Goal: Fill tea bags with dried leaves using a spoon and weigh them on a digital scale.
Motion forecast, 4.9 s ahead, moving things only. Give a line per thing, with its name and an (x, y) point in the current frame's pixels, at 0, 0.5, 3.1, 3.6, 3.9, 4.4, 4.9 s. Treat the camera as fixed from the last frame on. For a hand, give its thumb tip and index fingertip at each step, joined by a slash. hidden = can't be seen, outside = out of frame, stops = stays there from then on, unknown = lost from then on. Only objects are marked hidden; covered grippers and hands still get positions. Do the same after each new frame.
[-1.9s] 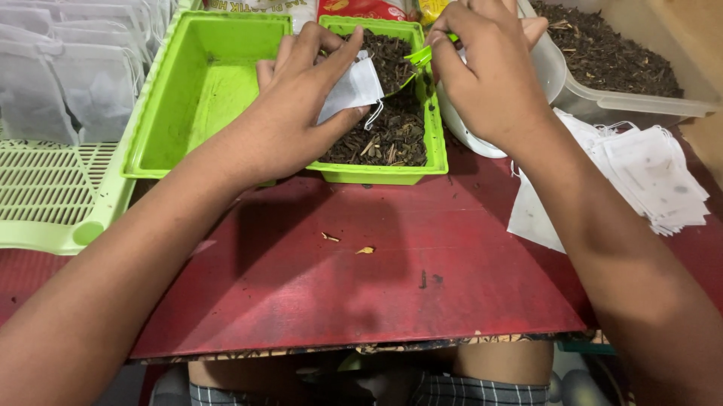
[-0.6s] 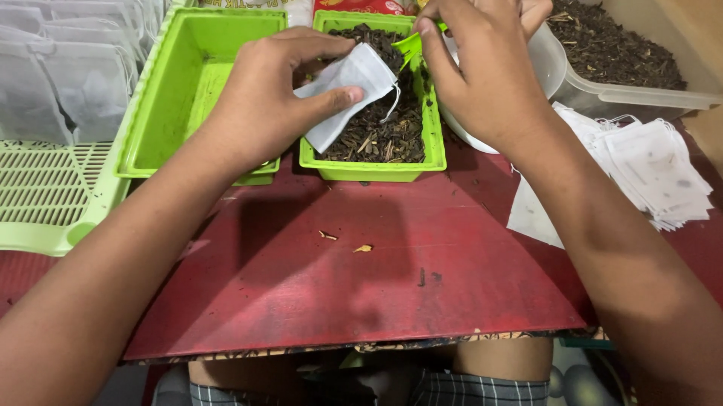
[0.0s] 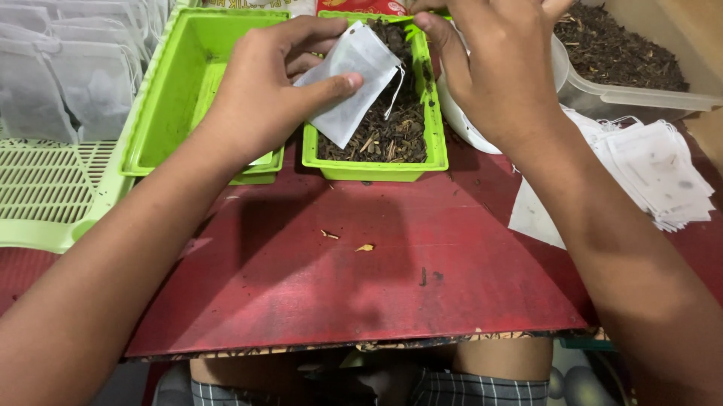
white drawstring tea bag: (350, 83) (350, 86) (329, 58) (332, 61) (329, 59) (332, 53) (352, 50)
green plastic spoon: (404, 24) (410, 35) hidden hidden hidden (403, 88) (403, 88)
left hand: (358, 83)/(355, 33) (360, 81)/(353, 59) (352, 68)/(339, 43) (353, 71)/(344, 45) (351, 68)/(339, 44) (363, 73)/(362, 37) (369, 78)/(375, 36)
right hand: (427, 12)/(428, 5) (413, 17)/(413, 27) unknown

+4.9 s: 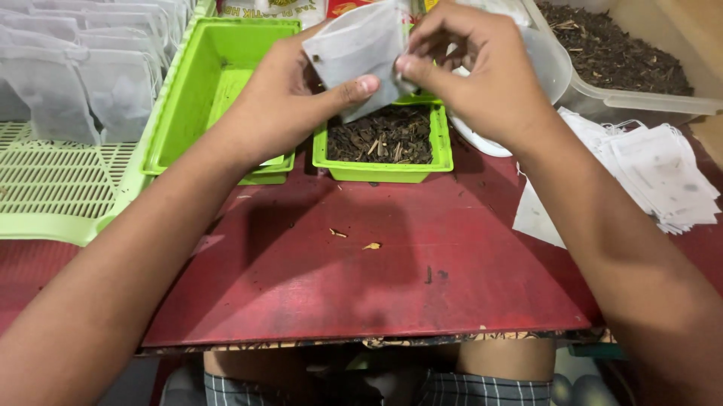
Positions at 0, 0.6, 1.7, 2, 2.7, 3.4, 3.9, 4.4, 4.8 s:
white drawstring tea bag: (360, 59) (384, 35) (368, 17) (368, 20) (361, 26) (360, 22) (360, 27) (357, 39) (362, 35)
left hand: (376, 85)/(382, 46) (377, 77)/(383, 35) (369, 77)/(374, 43) (368, 73)/(372, 47) (367, 82)/(366, 64) (366, 86)/(365, 72) (368, 82)/(369, 71) (314, 7)/(323, 62) (348, 54)/(359, 43)
right hand: (397, 61)/(410, 55) (399, 44)/(399, 24) (389, 74)/(393, 72) (387, 71)/(399, 82) (383, 79)/(403, 89) (386, 69)/(409, 85) (383, 74)/(401, 84) (387, 76)/(406, 88) (388, 69)/(407, 87)

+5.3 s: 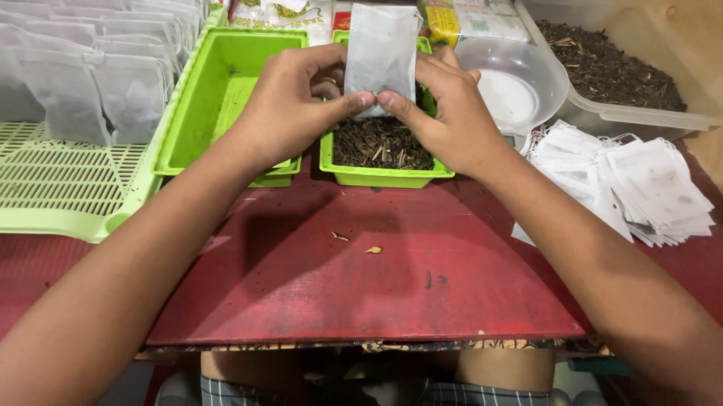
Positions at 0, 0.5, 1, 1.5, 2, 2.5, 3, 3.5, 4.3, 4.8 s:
white drawstring tea bag: (381, 59) (381, 67) (385, 81) (385, 85) (385, 89) stops
left hand: (373, 98)/(369, 86) (376, 98)/(375, 95) (377, 103)/(377, 94) (377, 93)/(355, 98) (375, 96)/(354, 99) (383, 90)/(376, 81) (385, 92)/(368, 92) (382, 87)/(363, 90) (378, 103)/(376, 92) (382, 101)/(358, 100)
right hand: (383, 96)/(381, 81) (382, 100)/(381, 88) (395, 95)/(389, 90) (390, 99)/(396, 97) (390, 101)/(387, 74) (391, 92)/(391, 81) (393, 97)/(384, 72) (389, 103)/(380, 78) (391, 105)/(382, 84) (390, 102)/(400, 109)

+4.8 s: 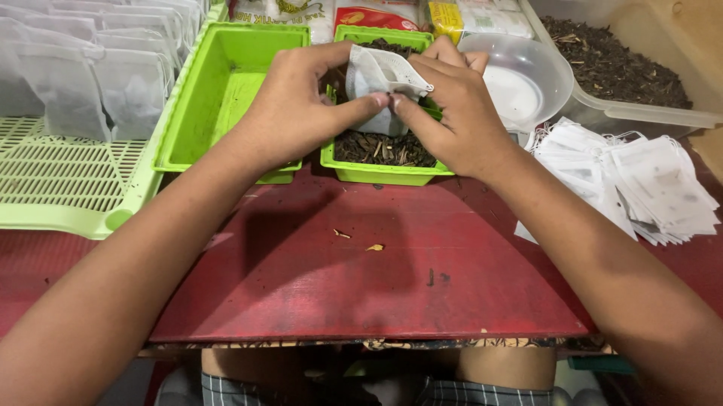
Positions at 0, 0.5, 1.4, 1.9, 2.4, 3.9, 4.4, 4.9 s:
white drawstring tea bag: (383, 88) (381, 89) (385, 82) (386, 61) (376, 48) (380, 43) (390, 47) (384, 50)
left hand: (382, 95)/(358, 95) (378, 96)/(355, 91) (374, 82)/(340, 88) (384, 99)/(371, 75) (380, 86)/(377, 39) (379, 94)/(374, 74) (386, 89)/(383, 77) (386, 93)/(386, 61)
right hand: (390, 96)/(400, 104) (390, 105)/(390, 99) (394, 94)/(399, 76) (395, 82)/(391, 62) (384, 112)/(402, 50) (389, 94)/(405, 113) (387, 99)/(377, 84) (385, 104)/(381, 96)

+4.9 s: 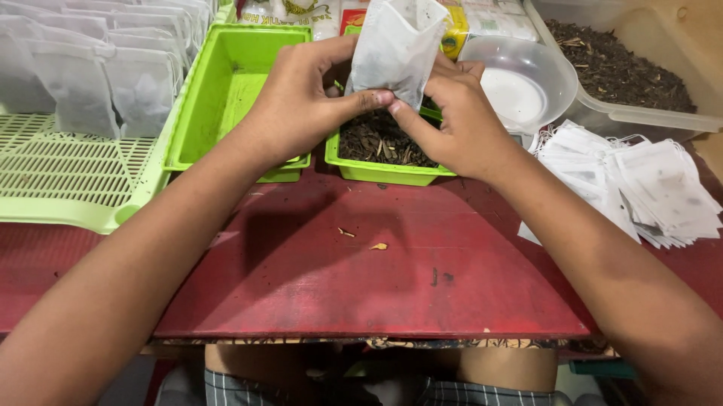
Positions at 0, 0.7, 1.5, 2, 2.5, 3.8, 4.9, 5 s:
white drawstring tea bag: (394, 52) (397, 60) (391, 68) (391, 70) (393, 65) (390, 82) stops
left hand: (395, 95)/(396, 63) (394, 86)/(390, 74) (390, 87)/(370, 95) (393, 99)/(377, 99) (391, 94)/(384, 88) (391, 82)/(388, 70) (391, 81)/(382, 80) (391, 80)/(373, 86)
right hand: (393, 105)/(389, 97) (407, 86)/(394, 86) (402, 88)/(393, 93) (401, 95)/(391, 94) (399, 94)/(390, 91) (399, 90)/(397, 97) (404, 93)/(424, 110) (403, 93)/(414, 105)

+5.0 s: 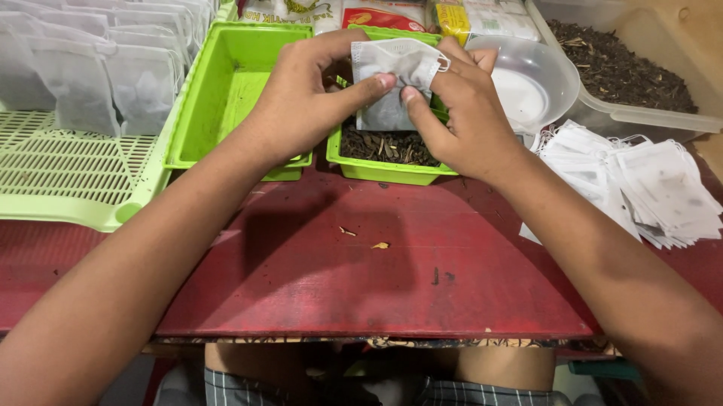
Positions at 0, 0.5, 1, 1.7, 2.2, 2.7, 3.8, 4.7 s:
white drawstring tea bag: (391, 85) (389, 88) (395, 84) (393, 97) (392, 99) (391, 100) (390, 101) (408, 107)
left hand: (394, 78)/(377, 84) (390, 82)/(385, 79) (391, 98)/(396, 68) (394, 89)/(387, 94) (393, 91)/(389, 87) (394, 86)/(378, 90) (399, 79)/(374, 88) (401, 74)/(383, 94)
right hand: (406, 91)/(417, 103) (401, 100)/(393, 79) (406, 94)/(425, 102) (406, 89)/(392, 83) (402, 88)/(412, 104) (408, 89)/(399, 83) (407, 87)/(415, 88) (422, 43)/(437, 66)

